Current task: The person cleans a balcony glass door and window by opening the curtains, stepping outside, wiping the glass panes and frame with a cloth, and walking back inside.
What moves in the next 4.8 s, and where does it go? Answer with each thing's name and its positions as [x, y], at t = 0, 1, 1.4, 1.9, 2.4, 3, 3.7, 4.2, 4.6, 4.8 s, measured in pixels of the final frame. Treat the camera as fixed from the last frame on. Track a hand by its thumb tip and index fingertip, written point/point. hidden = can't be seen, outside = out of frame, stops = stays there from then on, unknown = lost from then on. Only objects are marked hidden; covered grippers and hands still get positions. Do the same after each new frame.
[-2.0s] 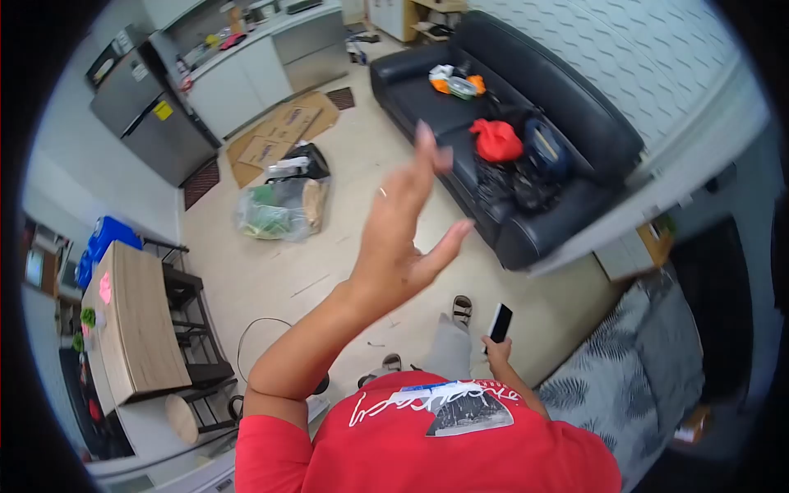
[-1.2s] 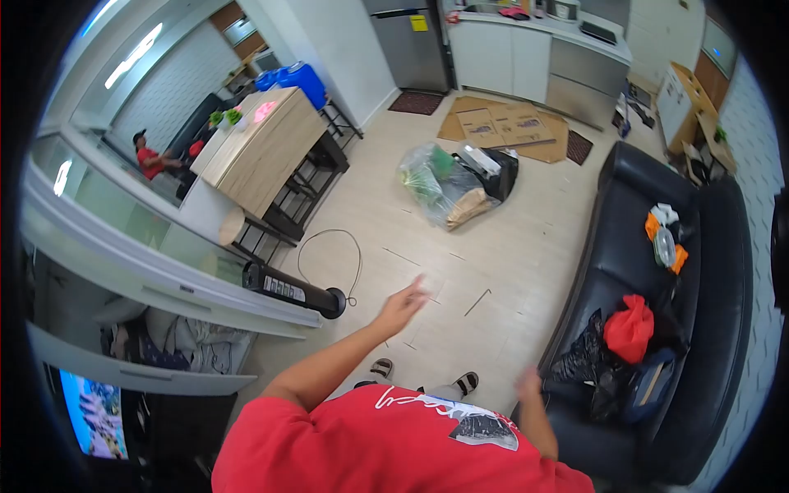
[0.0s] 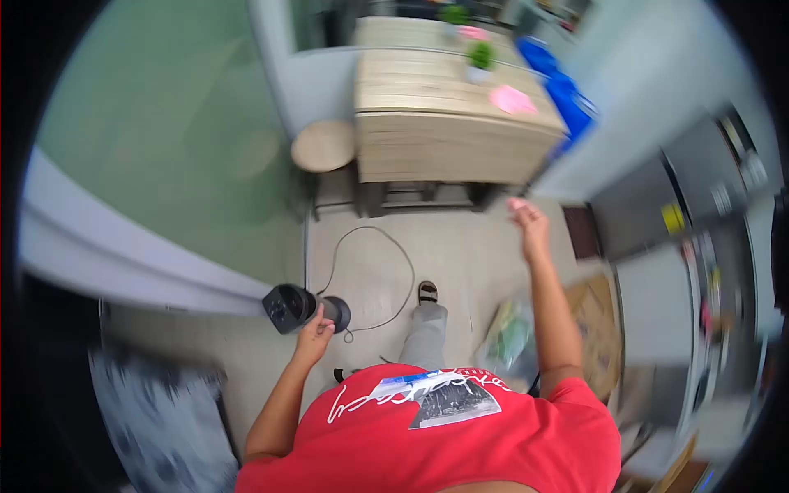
pink cleaning cloth: [512, 100] [423, 250] [264, 282] [123, 308] [65, 319] hidden hidden hidden hidden hidden
left hand: [331, 327]/[321, 305] [323, 476]/[318, 478] unknown
right hand: [517, 204]/[511, 204] [437, 173]/[443, 172] [333, 227]/[342, 223] [150, 287]/[156, 284] [71, 319]/[75, 318] unknown

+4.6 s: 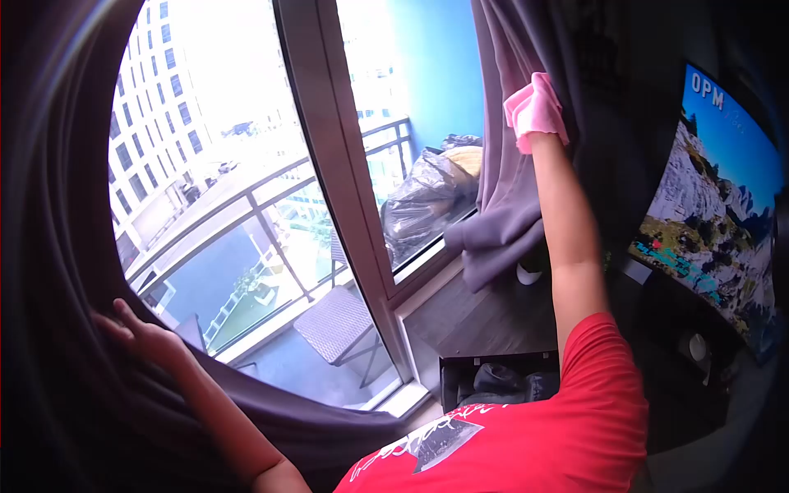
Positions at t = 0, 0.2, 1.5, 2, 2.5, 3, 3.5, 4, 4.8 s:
pink cleaning cloth: [535, 111] [528, 115] [470, 100] [421, 157] [408, 57] outside [488, 12] outside [309, 9]
wide dark curtain panel: [86, 320] [67, 314] [99, 173] [126, 97] stops
dark curtain panel: [518, 166] [530, 160] [501, 94] [477, 51] [493, 27] outside [542, 12] [527, 28] [534, 51]
left hand: [114, 300]/[93, 312] [97, 306]/[76, 325] [201, 162]/[172, 129] [401, 108]/[406, 59] [409, 33]/[418, 9] [581, 8]/outside [593, 80]/[620, 33] [590, 113]/[624, 62] [541, 135]/[588, 62]
right hand: [544, 85]/[533, 86] [547, 63]/[543, 72] [479, 67]/[471, 67] [413, 149]/[404, 142] [423, 32]/[430, 16] outside outside outside [305, 24]/outside

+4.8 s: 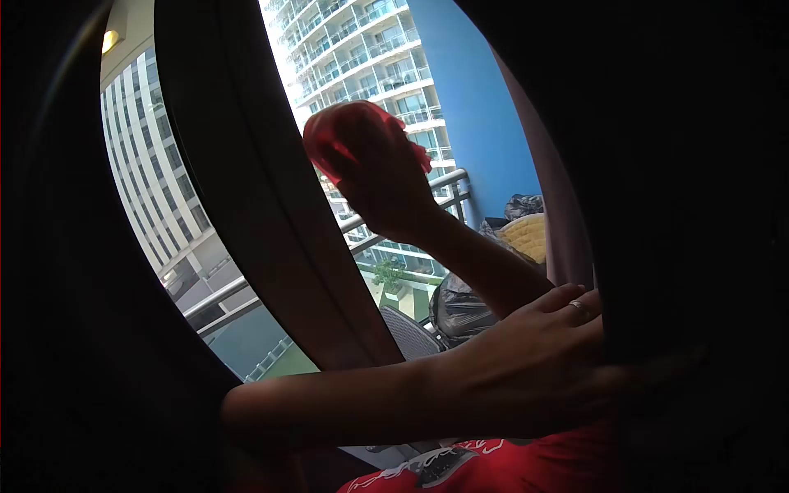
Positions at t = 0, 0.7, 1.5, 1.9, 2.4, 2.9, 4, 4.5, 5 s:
pink cleaning cloth: [357, 138] [403, 233] [560, 253] [487, 321] [474, 289] [425, 214] [460, 198] [525, 166] [457, 424]
wide dark curtain panel: [86, 320] [127, 458] outside hidden [184, 465] [209, 437] [237, 216] [237, 157] [363, 355]
dark curtain panel: [629, 210] [617, 264] [617, 264] [617, 264] [530, 277] [451, 314] [582, 163] [631, 182] [535, 314]
left hand: [607, 408]/[684, 351] [83, 419]/[64, 384] unknown
right hand: [357, 160]/[347, 117] [401, 265]/[390, 234] [566, 236]/[578, 226] [487, 316]/[493, 295] [479, 284]/[474, 265] [412, 167]/[390, 153] [446, 136]/[432, 123] [542, 112]/[542, 86] [442, 447]/[420, 439]

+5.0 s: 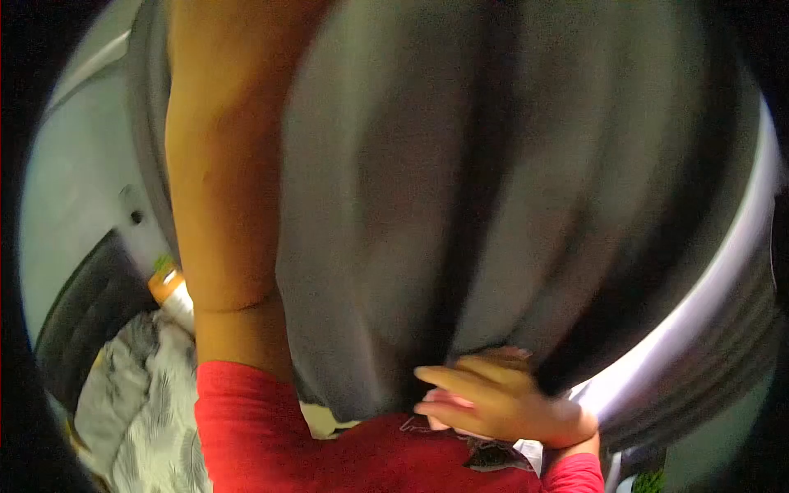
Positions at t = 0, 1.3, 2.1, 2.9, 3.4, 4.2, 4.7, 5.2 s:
pink cleaning cloth: [449, 407] [206, 255] [253, 245] [303, 235] [321, 276] [375, 353] [421, 366] [511, 319]
wide dark curtain panel: [456, 197] [200, 186] [200, 186] hidden hidden hidden hidden hidden
dark curtain panel: [150, 136] [126, 213] hidden hidden hidden hidden hidden hidden
square woven folding table: [277, 188] [277, 188] [277, 188] [358, 245] [363, 252] [372, 241] [401, 234] hidden
right hand: [403, 408]/[399, 374] [203, 248]/[207, 245] unknown

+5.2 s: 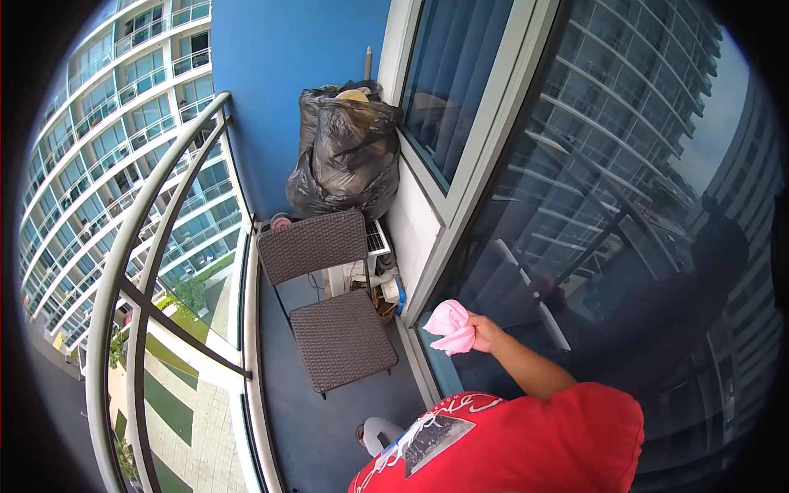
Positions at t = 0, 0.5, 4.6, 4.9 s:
pink cleaning cloth: [450, 327] [485, 235] outside [423, 141]
left hand: [346, 444]/[312, 440] [219, 346]/[206, 326] [262, 189]/[258, 199] [205, 216]/[200, 228]
right hand: [462, 323]/[445, 311] [504, 239]/[503, 213] outside [425, 146]/[421, 141]

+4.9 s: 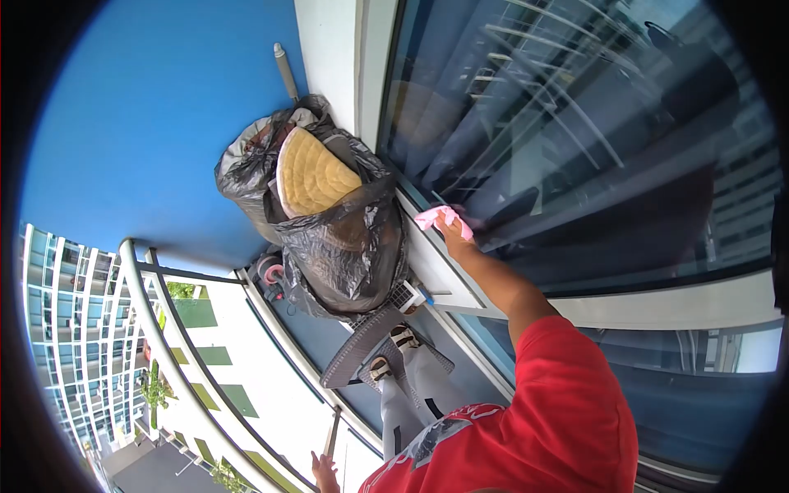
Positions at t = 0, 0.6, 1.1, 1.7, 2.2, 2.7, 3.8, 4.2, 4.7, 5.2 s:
pink cleaning cloth: [443, 222] [476, 138] outside [417, 110] [405, 99] [393, 89] [465, 334] [520, 375] [620, 430] [730, 370]

